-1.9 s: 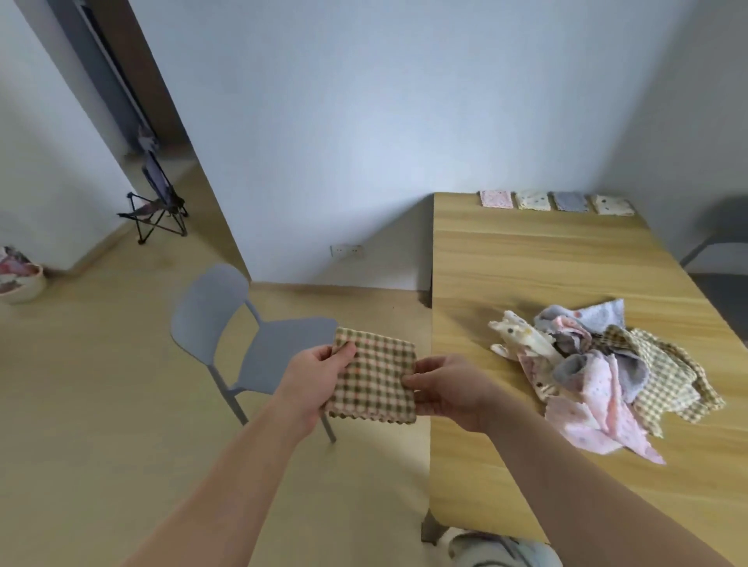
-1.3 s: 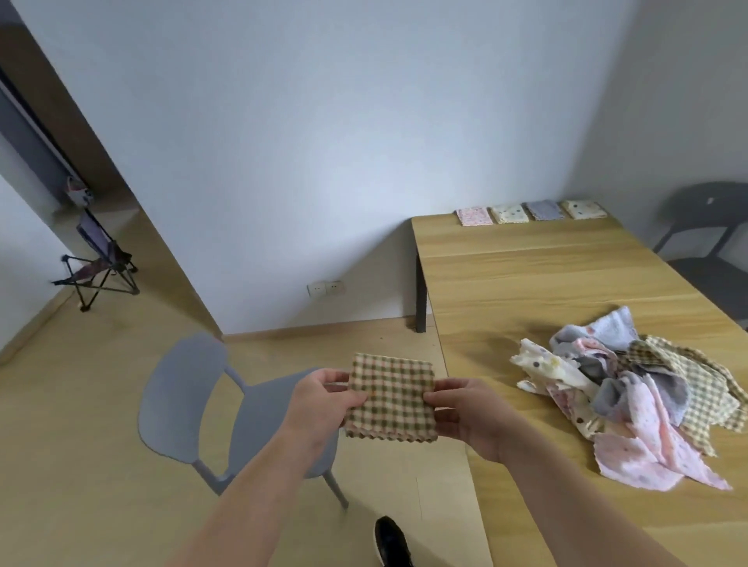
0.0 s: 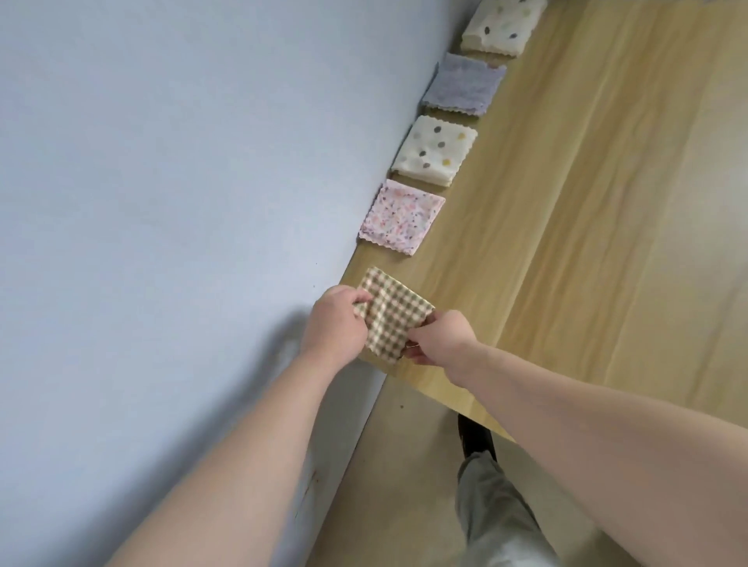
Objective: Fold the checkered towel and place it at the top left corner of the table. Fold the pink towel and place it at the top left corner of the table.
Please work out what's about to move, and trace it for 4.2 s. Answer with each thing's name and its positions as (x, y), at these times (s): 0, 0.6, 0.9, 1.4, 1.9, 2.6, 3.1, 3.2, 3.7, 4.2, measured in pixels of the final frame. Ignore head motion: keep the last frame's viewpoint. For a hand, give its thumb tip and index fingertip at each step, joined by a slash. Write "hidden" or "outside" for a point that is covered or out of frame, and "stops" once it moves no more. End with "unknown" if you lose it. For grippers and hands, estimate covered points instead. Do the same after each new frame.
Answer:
brown checkered towel: (393, 313) (375, 300) (386, 309) stops
left hand: (346, 319)/(366, 296) (377, 317)/(389, 286) (566, 299)/(592, 304) outside outside unknown
right hand: (415, 335)/(407, 333) (445, 321)/(438, 311) (690, 341)/(663, 330) outside unknown

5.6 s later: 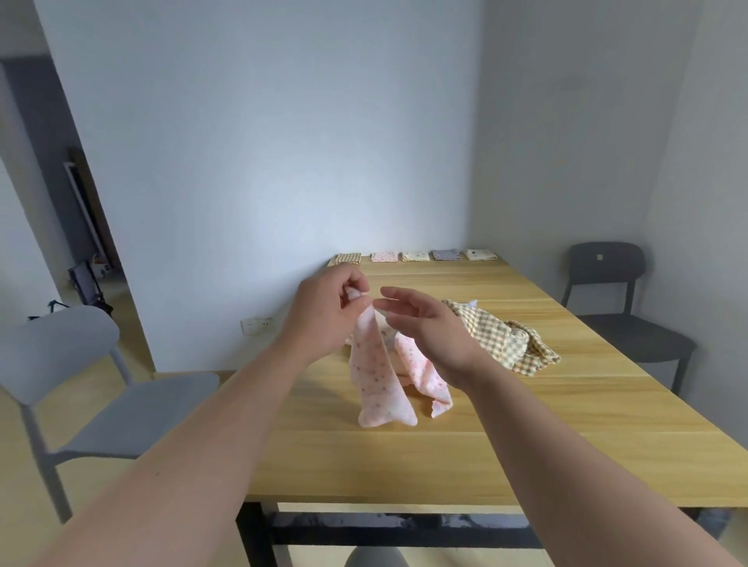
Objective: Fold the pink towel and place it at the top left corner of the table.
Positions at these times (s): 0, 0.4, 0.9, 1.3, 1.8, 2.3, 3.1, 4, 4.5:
pink speckled towel: (376, 372) (344, 396) (330, 378) (359, 382) (330, 368) (341, 431) (341, 423) (338, 435) (339, 436)
left hand: (364, 297)/(365, 292) (329, 284)/(338, 281) (300, 279)/(319, 268) (298, 285)/(291, 294) (269, 305)/(278, 313) (277, 362)/(271, 373) (282, 381)/(285, 376) (275, 459)/(280, 451) (276, 460)/(280, 450)
right hand: (390, 318)/(381, 293) (350, 329)/(358, 325) (325, 316)/(331, 316) (342, 291)/(360, 295) (380, 323)/(386, 333) (379, 361)/(381, 364) (391, 373)/(384, 372) (388, 456)/(390, 452) (390, 443)/(392, 447)

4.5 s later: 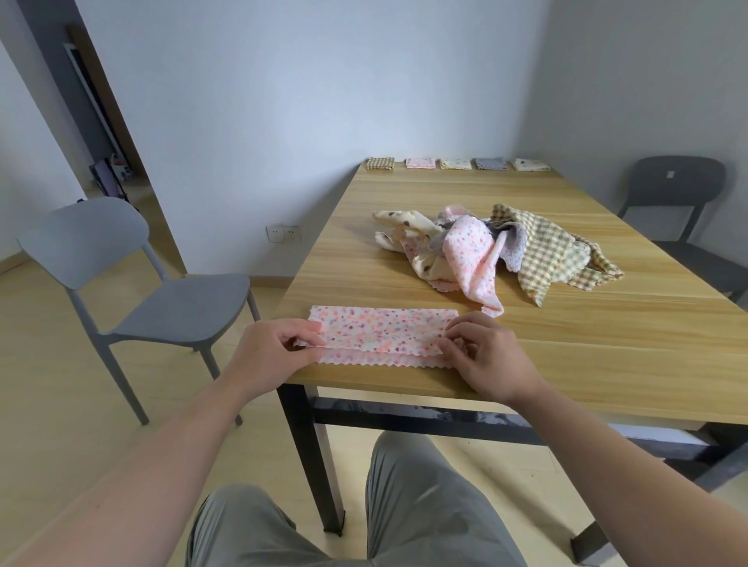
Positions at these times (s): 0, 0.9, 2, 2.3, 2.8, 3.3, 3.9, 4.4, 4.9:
pink speckled towel: (382, 334) (383, 336) (389, 337) (393, 337) (391, 337) (410, 332) (409, 330) (383, 332) (382, 345)
left hand: (323, 350)/(326, 341) (324, 356)/(326, 348) (377, 326)/(376, 302) (370, 327)/(364, 302) (356, 324)/(349, 299) (414, 334)/(391, 299) (448, 371)/(401, 305) (478, 383)/(439, 300) (342, 319)/(353, 302)
right hand: (442, 343)/(443, 346) (452, 358)/(447, 361) (402, 328)/(401, 306) (416, 328)/(426, 304) (427, 330)/(432, 307) (451, 323)/(456, 335) (434, 279)/(442, 266) (446, 275)/(448, 263) (407, 296)/(395, 281)

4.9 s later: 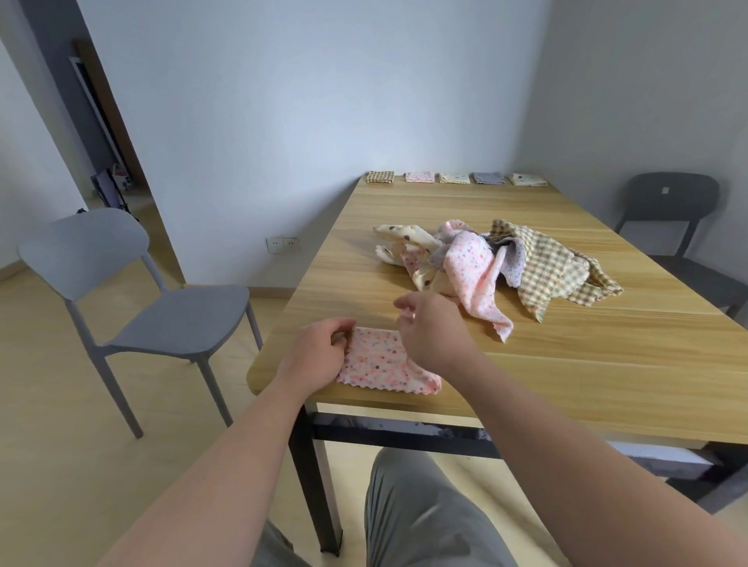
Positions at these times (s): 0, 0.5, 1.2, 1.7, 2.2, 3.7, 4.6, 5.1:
pink speckled towel: (383, 360) (372, 353) (373, 352) (393, 357) (397, 356) (396, 355) (384, 362) (366, 292)
left hand: (343, 334)/(354, 316) (347, 335)/(354, 316) (346, 334)/(352, 313) (374, 325)/(377, 299) (385, 353)/(386, 319) (387, 351)/(385, 321) (371, 336)/(381, 319) (365, 267)/(346, 274)
right hand: (409, 312)/(396, 296) (364, 334)/(359, 309) (357, 338)/(353, 315) (428, 322)/(415, 309) (423, 324)/(417, 324) (396, 363)/(404, 327) (417, 334)/(420, 332) (372, 253)/(373, 237)

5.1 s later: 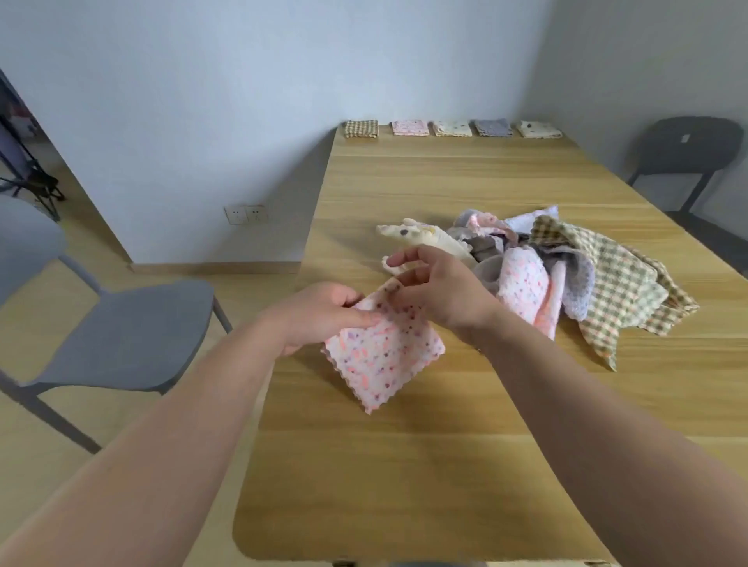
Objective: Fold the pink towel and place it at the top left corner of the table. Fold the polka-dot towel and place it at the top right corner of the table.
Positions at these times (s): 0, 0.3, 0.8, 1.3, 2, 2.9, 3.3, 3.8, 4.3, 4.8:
pink speckled towel: (385, 347) (289, 214) (188, 121) (308, 135) (359, 142) stops
cream polka-dot towel: (427, 237) (427, 237) (427, 237) (427, 237) (427, 237) (427, 237) (427, 237) (408, 237) (422, 241) (413, 179)
left hand: (383, 319)/(356, 330) (272, 158)/(264, 185) (106, 44)/(137, 47) (266, 92)/(270, 79) (340, 113)/(359, 119) (360, 124)/(367, 127) (392, 132)/(396, 137) (413, 198)/(417, 198) (398, 210)/(417, 216) (394, 147)/(411, 130)
right hand: (392, 297)/(390, 269) (295, 207)/(309, 212) (188, 84)/(200, 98) (313, 131)/(316, 130) (361, 137)/(362, 139) (369, 143)/(377, 151) (402, 151)/(404, 153) (447, 181)/(449, 180) (436, 229)/(440, 230) (434, 112)/(431, 121)

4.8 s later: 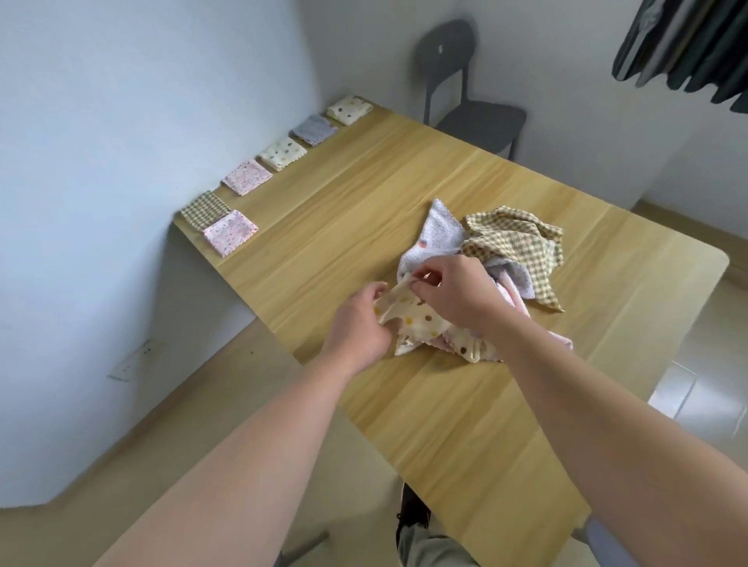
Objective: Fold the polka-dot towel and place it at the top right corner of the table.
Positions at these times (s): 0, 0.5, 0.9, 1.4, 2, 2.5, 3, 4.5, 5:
cream polka-dot towel: (415, 317) (452, 431) (524, 498) (672, 404) (645, 218) (611, 242) (656, 278) (665, 294) (628, 271)
left hand: (400, 316)/(384, 282) (437, 407)/(438, 420) (491, 480)/(483, 482) (636, 355)/(621, 363) (635, 179)/(624, 189) (602, 246)/(606, 257) (643, 290)/(639, 293) (637, 301)/(631, 306) (601, 269)/(599, 272)
right hand: (416, 280)/(415, 284) (463, 378)/(478, 376) (523, 449)/(530, 439) (664, 331)/(691, 339) (668, 179)/(682, 178) (646, 250)/(659, 243) (705, 263)/(695, 266) (719, 276)/(716, 275) (674, 242)/(666, 242)

